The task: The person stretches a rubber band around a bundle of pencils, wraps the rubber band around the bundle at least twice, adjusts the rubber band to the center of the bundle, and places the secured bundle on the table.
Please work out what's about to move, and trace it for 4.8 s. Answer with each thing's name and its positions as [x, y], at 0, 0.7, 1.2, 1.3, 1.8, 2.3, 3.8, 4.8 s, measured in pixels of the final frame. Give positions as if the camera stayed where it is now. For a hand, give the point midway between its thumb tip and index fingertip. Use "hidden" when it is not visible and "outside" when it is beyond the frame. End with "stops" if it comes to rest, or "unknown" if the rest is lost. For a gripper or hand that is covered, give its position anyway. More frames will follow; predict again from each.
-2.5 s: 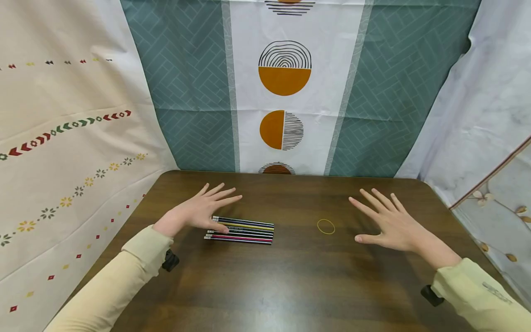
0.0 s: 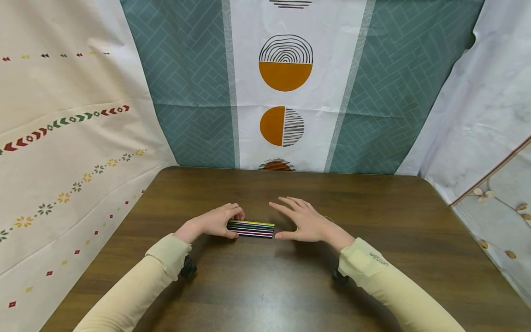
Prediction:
bundle of striped pencils: [241, 228] [242, 228] [243, 227] [243, 227] [245, 226] [246, 224] [251, 221] [255, 218]
left hand: [238, 229] [238, 230] [238, 230] [238, 230] [239, 230] [240, 229] [251, 232] [255, 228]
right hand: [270, 220] [263, 224] [260, 230] [261, 230] [263, 231] [265, 230] [263, 227] [274, 216]

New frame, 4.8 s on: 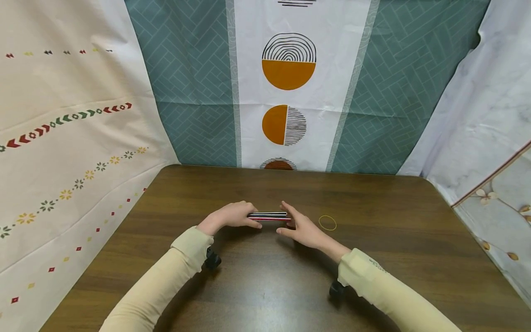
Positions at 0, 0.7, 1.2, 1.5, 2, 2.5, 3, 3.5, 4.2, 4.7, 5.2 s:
right hand: [276, 215] [283, 214] [286, 217] [285, 220] [285, 219] [285, 218] [285, 218] [287, 218] [320, 213] [323, 228] [327, 230]

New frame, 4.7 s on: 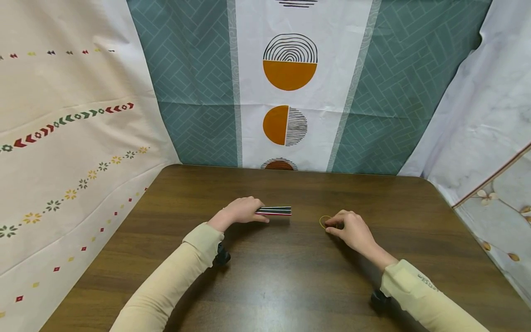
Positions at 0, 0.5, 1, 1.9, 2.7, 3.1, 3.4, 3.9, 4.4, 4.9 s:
bundle of striped pencils: [260, 211] [260, 212] [261, 213] [264, 213] [268, 213] [268, 212] [269, 210] [269, 209] [269, 206] [263, 196]
yellow rubber band: [327, 222] [326, 223] [323, 227] [319, 239] [289, 213] [284, 213] [281, 213] [279, 208] stops
left hand: [263, 220] [263, 221] [264, 223] [271, 220] [276, 218] [278, 218] [278, 219] [278, 218] [275, 214] [270, 201]
right hand: [324, 228] [327, 231] [324, 230] [316, 239] [286, 214] [280, 214] [277, 214] [275, 212] [285, 210] [280, 226]

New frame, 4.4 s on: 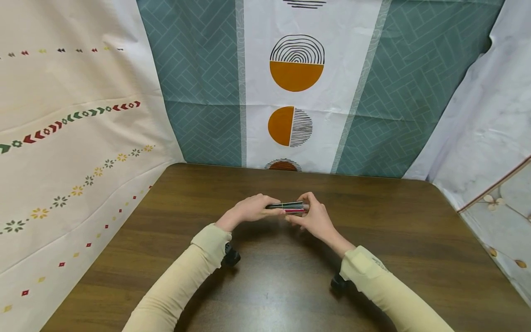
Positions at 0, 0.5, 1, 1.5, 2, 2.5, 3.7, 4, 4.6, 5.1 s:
bundle of striped pencils: [274, 207] [268, 197] [270, 196] [274, 198] [271, 198] [276, 208] [281, 224] [278, 225] [279, 226] [280, 220]
yellow rubber band: [284, 209] [284, 207] [287, 203] [289, 206] [289, 208] [293, 214] [292, 225] [296, 227] [296, 222] [294, 220]
left hand: [279, 215] [274, 201] [276, 200] [283, 203] [278, 203] [283, 215] [286, 234] [282, 234] [284, 236] [285, 229]
right hand: [289, 211] [284, 227] [294, 211] [288, 217] [293, 227] [298, 226] [295, 230] [305, 227] [297, 215] [298, 226]

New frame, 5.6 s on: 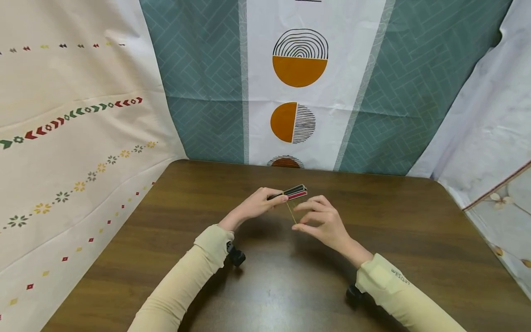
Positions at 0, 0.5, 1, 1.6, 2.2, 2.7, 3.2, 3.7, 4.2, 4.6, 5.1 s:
bundle of striped pencils: [276, 196] [278, 189] [275, 192] [273, 199] [275, 204] [278, 207] [279, 207] [281, 207] [286, 208] stops
yellow rubber band: [290, 209] [290, 196] [288, 190] [289, 196] [292, 202] [295, 205] [293, 208] [296, 209] [302, 211] [305, 210] [301, 212]
left hand: [283, 204] [285, 193] [281, 196] [279, 204] [281, 210] [282, 214] [283, 213] [283, 214] [277, 214] [275, 213] [279, 216]
right hand: [294, 229] [293, 204] [306, 187] [300, 193] [293, 200] [289, 206] [294, 209] [294, 211] [302, 213] [305, 212] [297, 214]

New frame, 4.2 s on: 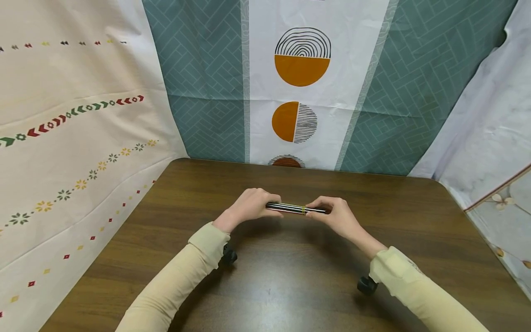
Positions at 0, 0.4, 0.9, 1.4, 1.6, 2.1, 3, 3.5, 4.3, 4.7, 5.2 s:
bundle of striped pencils: [287, 207] [293, 207] [291, 210] [292, 204] [293, 205] [293, 209] [296, 210] [296, 210] [298, 210] stops
left hand: [278, 213] [276, 212] [280, 215] [276, 208] [276, 209] [280, 214] [290, 212] [289, 214] [288, 212] [286, 211] [281, 209]
right hand: [303, 213] [306, 212] [299, 214] [307, 208] [305, 210] [301, 214] [306, 216] [302, 215] [307, 213] [310, 215] [316, 219]

